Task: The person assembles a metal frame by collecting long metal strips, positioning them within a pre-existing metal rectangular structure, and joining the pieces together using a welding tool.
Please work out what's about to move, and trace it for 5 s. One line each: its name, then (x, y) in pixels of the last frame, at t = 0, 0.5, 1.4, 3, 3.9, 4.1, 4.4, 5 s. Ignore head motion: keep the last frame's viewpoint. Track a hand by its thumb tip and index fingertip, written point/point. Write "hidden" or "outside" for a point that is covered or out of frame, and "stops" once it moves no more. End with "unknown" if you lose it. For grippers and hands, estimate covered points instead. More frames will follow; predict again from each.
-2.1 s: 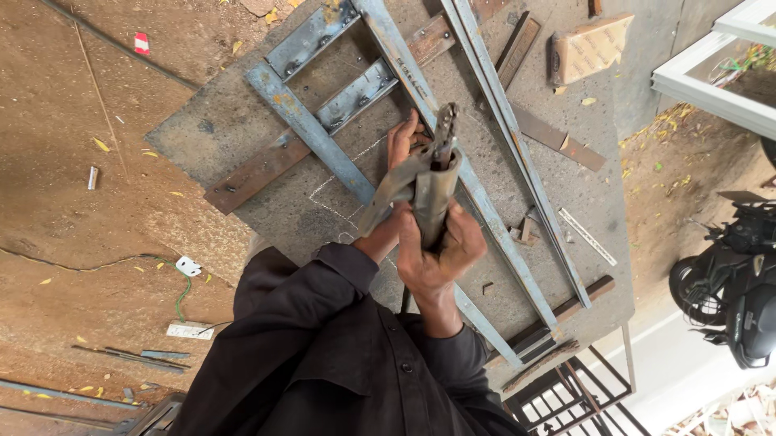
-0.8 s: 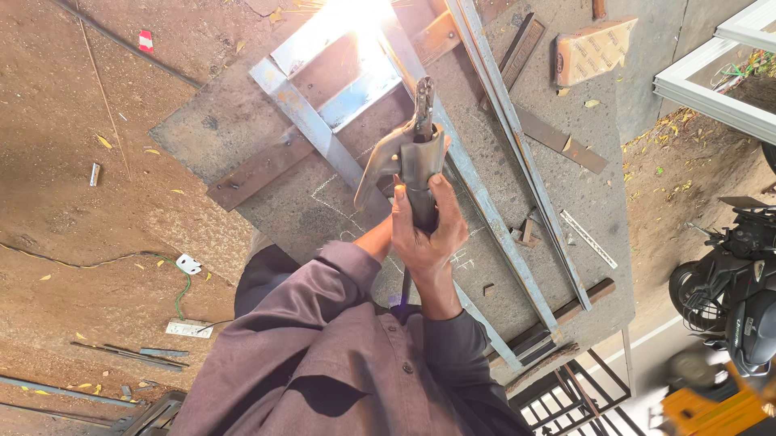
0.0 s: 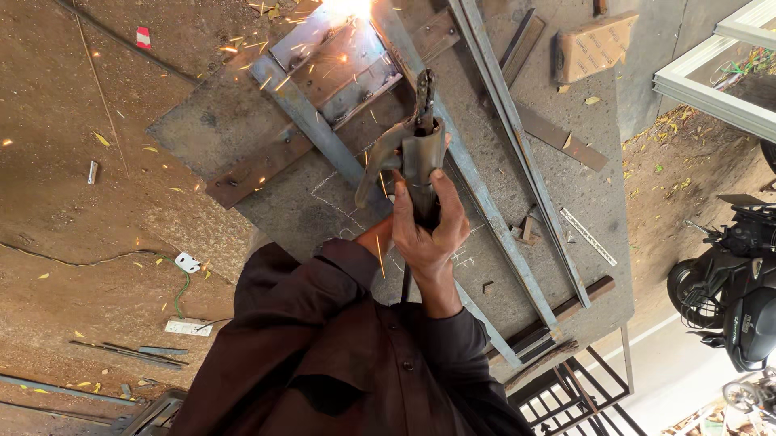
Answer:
welding electrode holder with rod: (422, 160) (422, 163) (654, 433) outside (594, 317) (582, 309) (574, 299) (572, 291)
left hand: (422, 176)/(447, 166) (436, 181)/(442, 152) (440, 135)/(414, 101) unknown
right hand: (401, 186)/(440, 173) (402, 188)/(441, 176) (632, 428)/(635, 415) outside (588, 350)/(599, 318) (568, 338)/(589, 309) (560, 331)/(581, 297) (557, 322)/(579, 288)

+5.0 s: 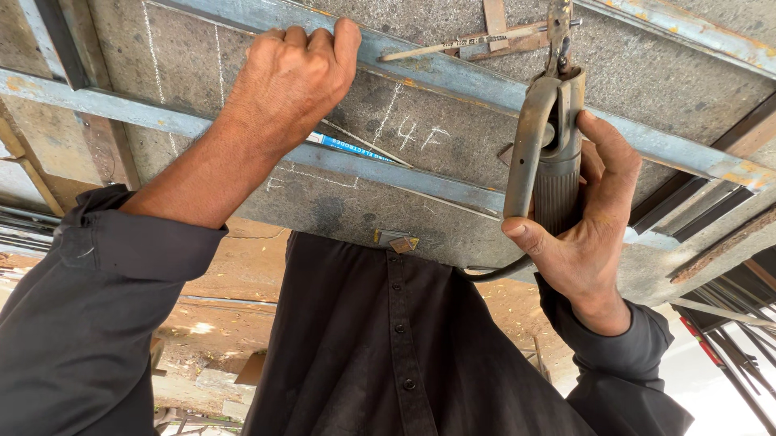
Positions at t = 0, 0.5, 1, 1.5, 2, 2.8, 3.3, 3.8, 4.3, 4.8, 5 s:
welding electrode holder with rod: (552, 148) (545, 143) (545, 144) (546, 146) (549, 143) (550, 147) outside outside outside outside outside
left hand: (311, 43)/(320, 41) (310, 46)/(323, 47) (325, 60)/(329, 35) (321, 57)/(332, 27) (312, 65)/(337, 20) (311, 56)/(325, 28) (468, 125)/(496, 80) (505, 113)/(514, 111) (561, 128)/(570, 131) (544, 132)/(541, 130) (542, 132)/(548, 125)
right hand: (505, 230)/(591, 128) (501, 228)/(581, 124) (501, 222)/(583, 124) (499, 228)/(582, 127) (503, 226)/(582, 122) (494, 224)/(576, 120) (702, 332)/outside outside outside outside outside

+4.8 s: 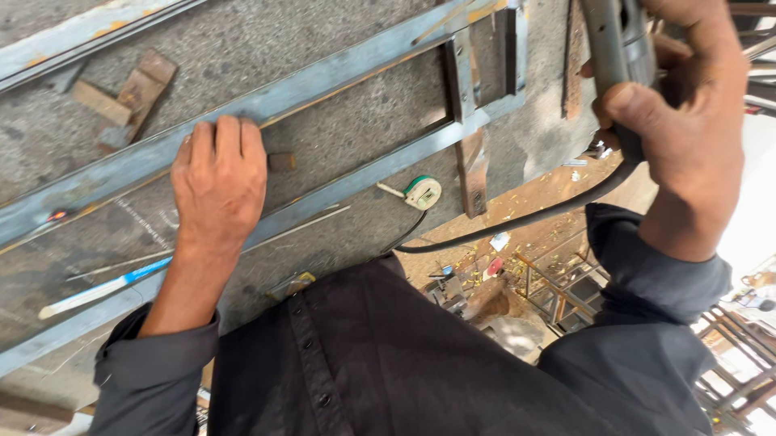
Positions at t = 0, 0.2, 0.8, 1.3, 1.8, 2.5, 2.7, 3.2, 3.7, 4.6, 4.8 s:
welding electrode holder with rod: (621, 48) (613, 34) (604, 27) (600, 33) (592, 36) (567, 53) (527, 78) (438, 98) (432, 102) stops
left hand: (247, 144)/(240, 146) (247, 144)/(243, 136) (243, 135)/(241, 131) (247, 135)/(242, 127) (245, 138)/(240, 128) (243, 142)/(238, 126) (202, 154)/(195, 135) (194, 155)/(196, 142) (204, 154)/(199, 143) (199, 160)/(196, 149) (198, 157)/(197, 151)
right hand: (615, 99)/(647, 26) (604, 93)/(632, 12) (582, 85)/outside (566, 98)/outside (549, 109)/(607, 4) (524, 125)/(574, 13) (509, 156)/(565, 40) (430, 178)/(456, 61) (417, 177)/(446, 60) (417, 184)/(446, 69) (418, 185)/(446, 67)

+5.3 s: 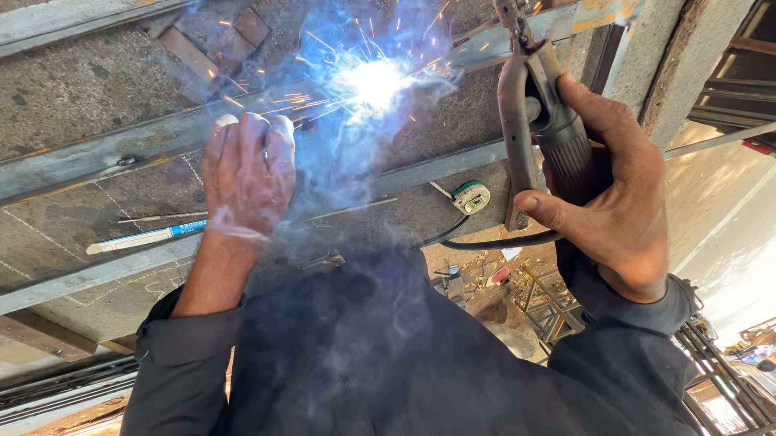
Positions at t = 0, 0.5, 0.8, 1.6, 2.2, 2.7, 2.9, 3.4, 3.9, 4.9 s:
welding electrode holder with rod: (548, 124) (544, 126) (518, 135) (371, 159) (374, 158) (373, 160) (373, 160) (374, 162) (370, 164) (457, 304)
left hand: (276, 126)/(273, 123) (276, 134)/(278, 120) (284, 137)/(283, 130) (271, 242)/(256, 256) (267, 241)/(254, 255) (267, 239)/(251, 254) (267, 240)/(252, 255) (268, 240)/(251, 256) (257, 248)/(242, 265) outside
right hand: (514, 203)/(569, 87) (506, 207)/(562, 91) (482, 225)/(541, 104) (354, 241)/(394, 121) (357, 238)/(396, 113) (355, 240)/(395, 119) (355, 241)/(394, 119) (353, 244)/(394, 119) (347, 243)/(391, 115) (434, 352)/(488, 275)

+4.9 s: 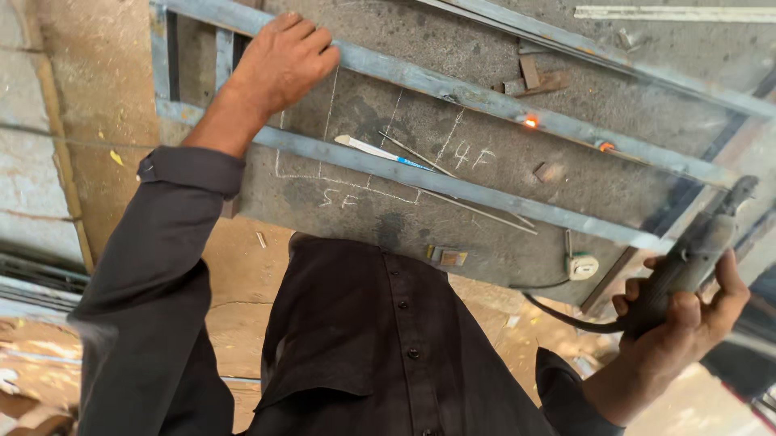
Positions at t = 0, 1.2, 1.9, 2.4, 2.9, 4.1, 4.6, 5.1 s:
welding electrode holder with rod: (691, 266) (476, 101) (451, 74) (440, 75) (437, 69) (435, 84) (426, 88) (396, 84)
left hand: (324, 67)/(320, 57) (318, 59)/(312, 30) (297, 59)/(291, 29) (296, 58)/(291, 27) (293, 55)/(293, 21) (296, 58)/(290, 27) (291, 56)/(289, 25) (279, 26)/outside
right hand: (670, 289)/(709, 261) (437, 126)/(511, 101) (413, 93)/(479, 75) (402, 91)/(464, 75) (397, 86)/(463, 68) (387, 104)/(457, 83) (378, 118)/(447, 79) (344, 114)/(432, 86)

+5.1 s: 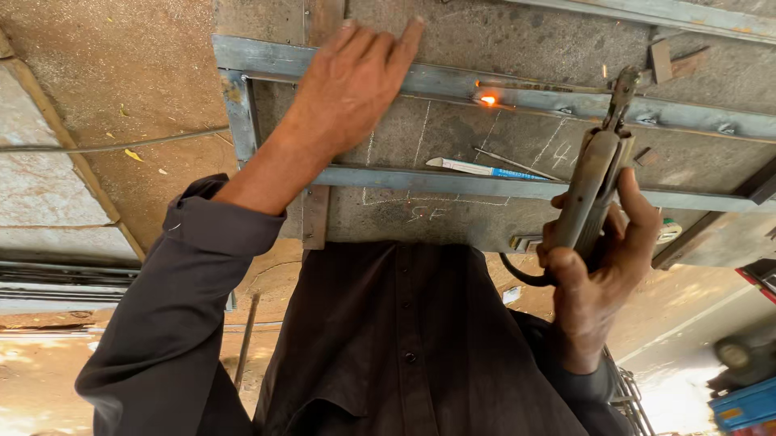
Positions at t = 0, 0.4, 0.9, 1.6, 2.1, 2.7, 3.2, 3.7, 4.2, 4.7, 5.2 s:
welding electrode holder with rod: (597, 191) (507, 176) (473, 163) (475, 165) (472, 166) (473, 165) (471, 167) (475, 165) (469, 172) (408, 179) (376, 162)
left hand: (380, 65)/(405, 27) (358, 57)/(387, 3) (253, 107)/(179, 8) (341, 86)/(330, 3) (344, 87)/(338, 1) (330, 88)/outside (336, 100)/(319, 23) (349, 193)/(354, 159) (375, 223)/(381, 194) (379, 260)/(382, 204) (363, 259)/(365, 207)
right hand: (551, 244)/(626, 177) (461, 230)/(538, 157) (430, 211)/(502, 140) (430, 214)/(500, 145) (427, 218)/(495, 145) (429, 216)/(498, 144) (426, 217)/(495, 147) (430, 214)/(500, 143) (420, 221)/(493, 150) (376, 233)/(440, 157) (346, 220)/(401, 140)

